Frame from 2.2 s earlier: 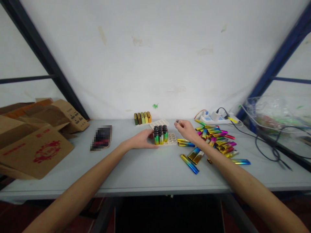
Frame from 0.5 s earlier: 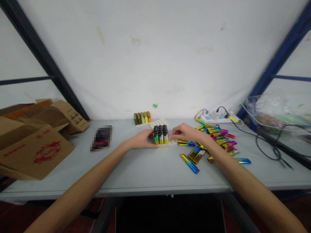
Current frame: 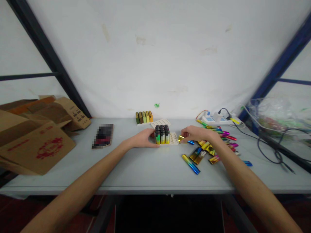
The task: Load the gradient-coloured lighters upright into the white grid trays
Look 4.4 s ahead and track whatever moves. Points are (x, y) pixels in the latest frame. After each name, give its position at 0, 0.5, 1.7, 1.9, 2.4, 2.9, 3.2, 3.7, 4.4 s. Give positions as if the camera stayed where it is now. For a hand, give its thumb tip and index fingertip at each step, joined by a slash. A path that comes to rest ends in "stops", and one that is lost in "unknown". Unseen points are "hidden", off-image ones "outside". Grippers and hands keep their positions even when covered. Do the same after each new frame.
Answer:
blue-gold gradient lighter: (186, 140) (179, 125) (181, 122) (182, 123) stops
right hand: (181, 143)/(184, 141) (178, 124)/(175, 124) (174, 120)/(178, 126) (174, 121)/(182, 128) (174, 123)/(180, 129) (176, 126)/(180, 130) stops

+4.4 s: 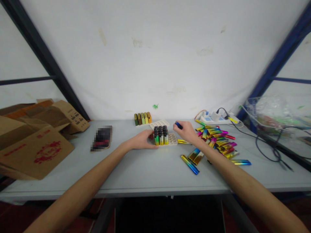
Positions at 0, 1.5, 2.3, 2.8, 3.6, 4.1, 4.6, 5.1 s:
blue-gold gradient lighter: (179, 126) (172, 128) (169, 131) stops
silver-gold gradient lighter: (185, 142) (185, 142) (185, 142) (185, 142) (183, 120) (183, 117) (184, 119) (183, 121)
right hand: (174, 126)/(179, 130) (171, 126)/(173, 131) (170, 135)/(169, 135) (183, 143)/(184, 139) (179, 120)/(184, 122) (180, 115)/(178, 120) (179, 116)/(184, 126) (178, 119)/(185, 126)

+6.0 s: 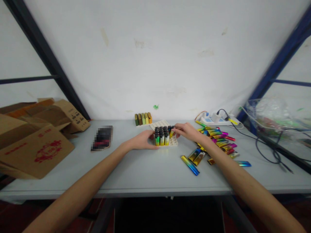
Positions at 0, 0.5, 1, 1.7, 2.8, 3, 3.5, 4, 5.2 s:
pink-gold gradient lighter: hidden hidden hidden (190, 134) (184, 122) (184, 122) (183, 122) (173, 132) (171, 134)
right hand: (172, 131)/(175, 134) (172, 135)/(176, 138) (190, 134)/(193, 133) (188, 136)/(188, 134) (177, 120)/(184, 128) (180, 121)/(184, 127) (176, 119)/(181, 127) (173, 129)/(177, 135) (184, 162)/(185, 157)

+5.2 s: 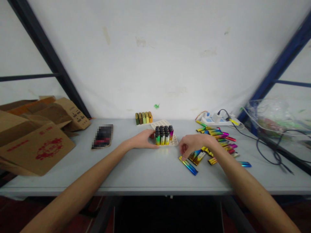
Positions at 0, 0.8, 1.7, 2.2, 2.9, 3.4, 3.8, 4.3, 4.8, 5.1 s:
blue-gold gradient lighter: (189, 166) (181, 132) (176, 125) (182, 122) (181, 124) (182, 122) (182, 125) (181, 124) (176, 130) (173, 135)
right hand: (184, 162)/(185, 157) (183, 126)/(182, 126) (178, 127)/(173, 124) (175, 120)/(179, 127) (173, 123)/(178, 129) (175, 121)/(179, 126) (176, 125)/(181, 130) (173, 124)/(178, 128) (173, 127)/(181, 133) (171, 135)/(177, 139)

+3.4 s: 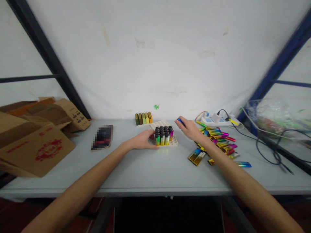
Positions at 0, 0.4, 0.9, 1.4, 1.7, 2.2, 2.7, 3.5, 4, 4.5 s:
blue-gold gradient lighter: (182, 122) (182, 125) (181, 124) (176, 131) (173, 135) stops
blue-gold gradient lighter: (195, 155) (195, 155) (195, 155) (195, 155) (195, 155) (195, 155) (195, 155) (182, 141) (177, 135) (182, 123)
right hand: (175, 122)/(179, 126) (176, 125)/(181, 130) (173, 124)/(178, 128) (173, 128)/(181, 134) (171, 135)/(177, 140) (170, 137)/(178, 141) (194, 154)/(188, 148) (183, 145)/(183, 142) (175, 134)/(178, 135) (179, 120)/(179, 123)

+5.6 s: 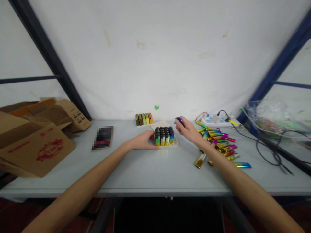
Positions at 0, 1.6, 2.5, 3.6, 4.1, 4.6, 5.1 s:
blue-gold gradient lighter: (181, 123) (172, 140) stops
green-gold gradient lighter: hidden hidden (200, 125) (186, 130) (182, 126) (184, 121) (184, 124)
right hand: (175, 121)/(178, 126) (187, 136)/(188, 133) (196, 127)/(198, 124) (188, 132)/(186, 131) (182, 120)/(181, 122) (177, 121)/(178, 125) (178, 123)/(183, 131)

